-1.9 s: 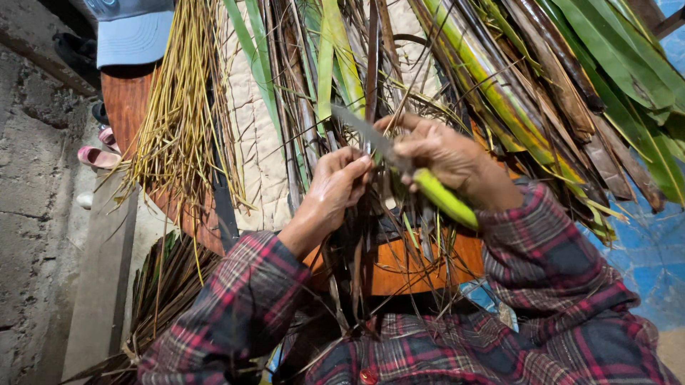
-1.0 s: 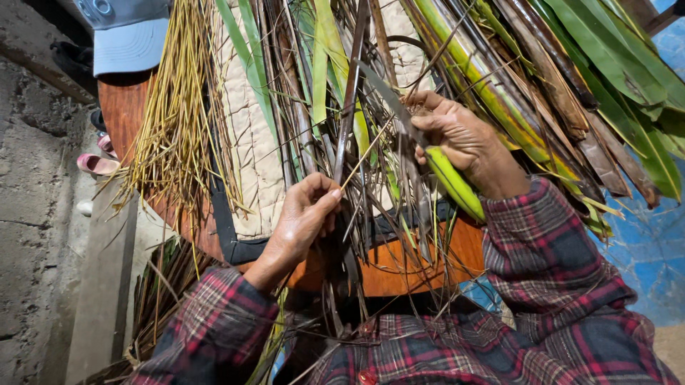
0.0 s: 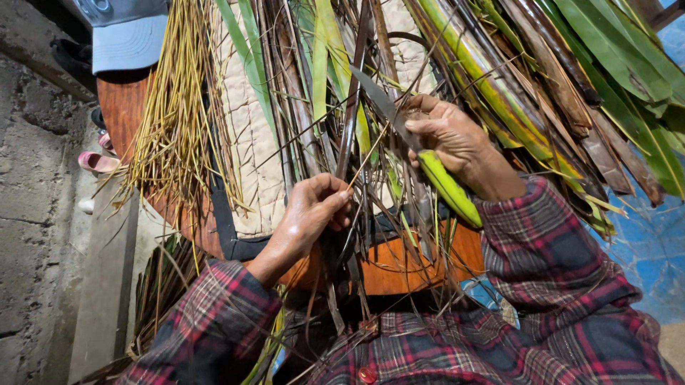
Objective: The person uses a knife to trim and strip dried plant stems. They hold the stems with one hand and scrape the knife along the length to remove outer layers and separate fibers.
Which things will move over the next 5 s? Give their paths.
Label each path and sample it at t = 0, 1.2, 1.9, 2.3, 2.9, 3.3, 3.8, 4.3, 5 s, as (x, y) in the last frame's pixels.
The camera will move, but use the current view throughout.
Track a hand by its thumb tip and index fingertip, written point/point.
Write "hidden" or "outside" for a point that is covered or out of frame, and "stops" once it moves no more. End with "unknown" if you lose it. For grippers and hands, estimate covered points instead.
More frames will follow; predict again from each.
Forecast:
knife with lime-green handle: (418, 149) (425, 144) (442, 124) (450, 118) (403, 174) (415, 161) (404, 172) (401, 174) (412, 163)
thin dried palm stem: (377, 142) (392, 134) (393, 139) (396, 136) (380, 152) (379, 145) (378, 149) stops
left hand: (349, 195)/(352, 194) (364, 175)/(372, 177) (339, 205)/(346, 208) (334, 209)/(335, 217) (361, 163)/(370, 170) (361, 165)/(367, 171) (370, 157)/(371, 159) (361, 150)/(366, 151) (365, 170)/(366, 179)
right hand: (407, 125)/(405, 105) (411, 122)/(407, 110) (433, 99)/(430, 92) (442, 93)/(437, 85) (386, 155)/(375, 140) (402, 138)/(392, 121) (385, 152)/(377, 137) (384, 158)/(375, 142) (398, 144)/(389, 127)

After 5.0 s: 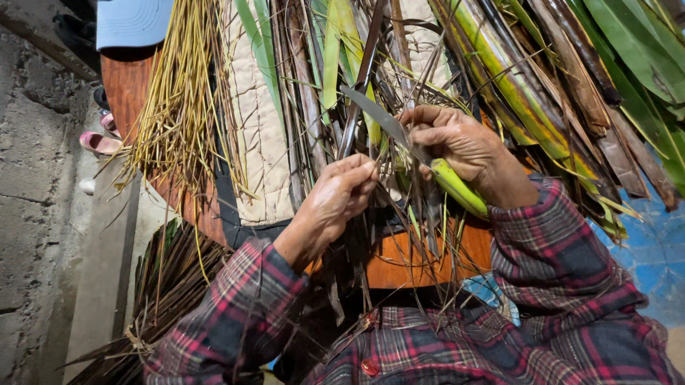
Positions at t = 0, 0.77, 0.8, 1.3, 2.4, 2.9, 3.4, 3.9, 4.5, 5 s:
knife with lime-green handle: (424, 158) (452, 127) (455, 127) (444, 129) (416, 168) (427, 152) (437, 141) (456, 118) (423, 162) (419, 164)
thin dried palm stem: (390, 144) (393, 149) (393, 149) (400, 134) (389, 132) (393, 129) (397, 141) (398, 146) (395, 140) (394, 132)
left hand: (375, 163)/(376, 173) (356, 203)/(356, 214) (355, 205)/(355, 216) (349, 198)/(364, 193) (389, 146)/(390, 150) (385, 155)/(388, 158) (374, 178)/(379, 183) (360, 202)/(361, 212) (377, 151)/(384, 155) (386, 138)/(391, 139)
right hand: (410, 138)/(401, 120) (444, 103)/(438, 87) (447, 101)/(442, 84) (438, 104)/(437, 86) (403, 147)/(395, 128) (415, 128)/(410, 117) (427, 118)/(420, 104) (450, 94)/(448, 82) (411, 141)/(400, 121) (401, 142)/(395, 128)

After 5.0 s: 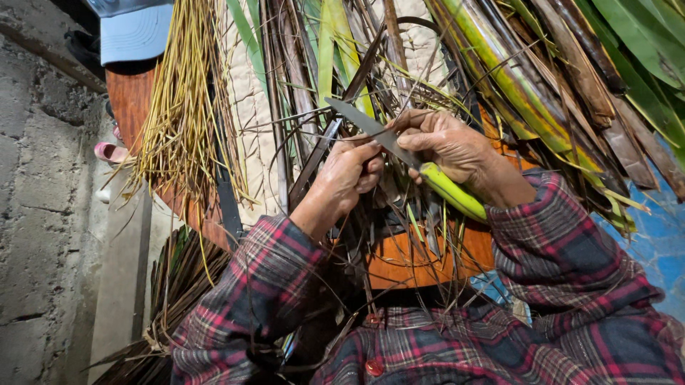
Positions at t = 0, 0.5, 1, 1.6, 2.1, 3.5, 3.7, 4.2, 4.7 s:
knife with lime-green handle: (415, 164) (414, 160) (417, 160) (413, 167) (416, 162) (456, 114) (478, 98) (450, 117) (434, 131)
thin dried palm stem: (389, 133) (388, 133) (389, 135) (386, 144) (389, 135) (403, 127) (406, 123) (346, 134) hidden
left hand: (382, 139)/(387, 140) (385, 138)/(387, 139) (384, 144)/(387, 149) (381, 151)/(383, 154) (384, 150)/(383, 146) (365, 186)/(365, 193) (358, 192)/(353, 204) (337, 131)/(341, 140) (343, 98)/(344, 101)
right hand: (396, 142)/(390, 129) (398, 139)/(392, 129) (396, 138)/(391, 125) (397, 148)/(388, 133) (400, 142)/(393, 128) (444, 89)/(442, 77) (471, 69)/(470, 58) (445, 90)/(434, 72) (422, 123)/(415, 77)

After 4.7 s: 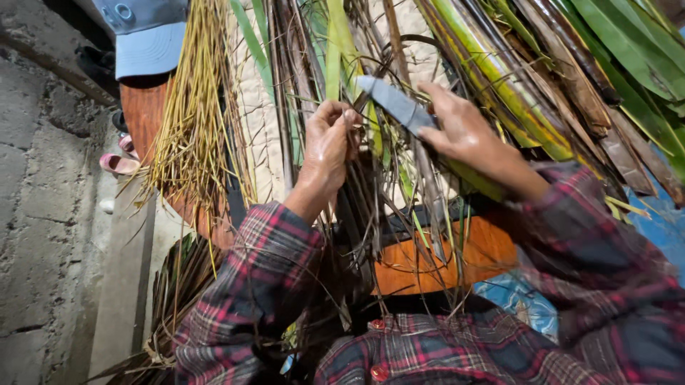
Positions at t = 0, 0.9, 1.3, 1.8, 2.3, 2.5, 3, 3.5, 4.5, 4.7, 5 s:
knife with lime-green handle: (437, 140) (561, 114) (480, 85) (510, 85) (484, 105) (469, 114) (461, 127) (441, 122) (441, 91) (388, 112) (372, 117)
left hand: (350, 109)/(351, 112) (343, 116)/(347, 77) (357, 124)/(360, 104) (330, 138)/(335, 120) (336, 135)/(348, 104) (333, 135)/(345, 100) (337, 137)/(345, 97) (342, 132)/(332, 105) (339, 141)/(343, 97) (352, 137)/(355, 92) (352, 137)/(349, 93)
right hand: (426, 133)/(418, 90) (581, 137)/(553, 107) (494, 114)/(457, 75) (496, 117)/(495, 94) (493, 127)/(459, 101) (484, 134)/(448, 110) (480, 152)/(442, 119) (457, 146)/(424, 114) (432, 122)/(432, 86) (374, 144)/(380, 136) (355, 152)/(359, 133)

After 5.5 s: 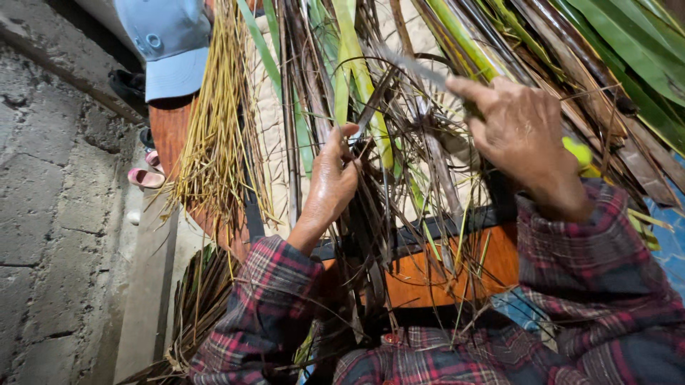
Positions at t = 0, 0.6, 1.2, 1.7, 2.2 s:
knife with lime-green handle: (476, 101) (468, 55) (542, 58) (405, 74) (437, 77)
left hand: (352, 163)/(360, 131) (341, 154)/(338, 124) (341, 145)/(347, 139) (360, 155)/(367, 157) (317, 144)/(325, 138)
right hand: (474, 113)/(454, 80) (460, 74)/(462, 23) (531, 76)/(528, 34) (402, 87)/(388, 70) (412, 82)/(411, 61)

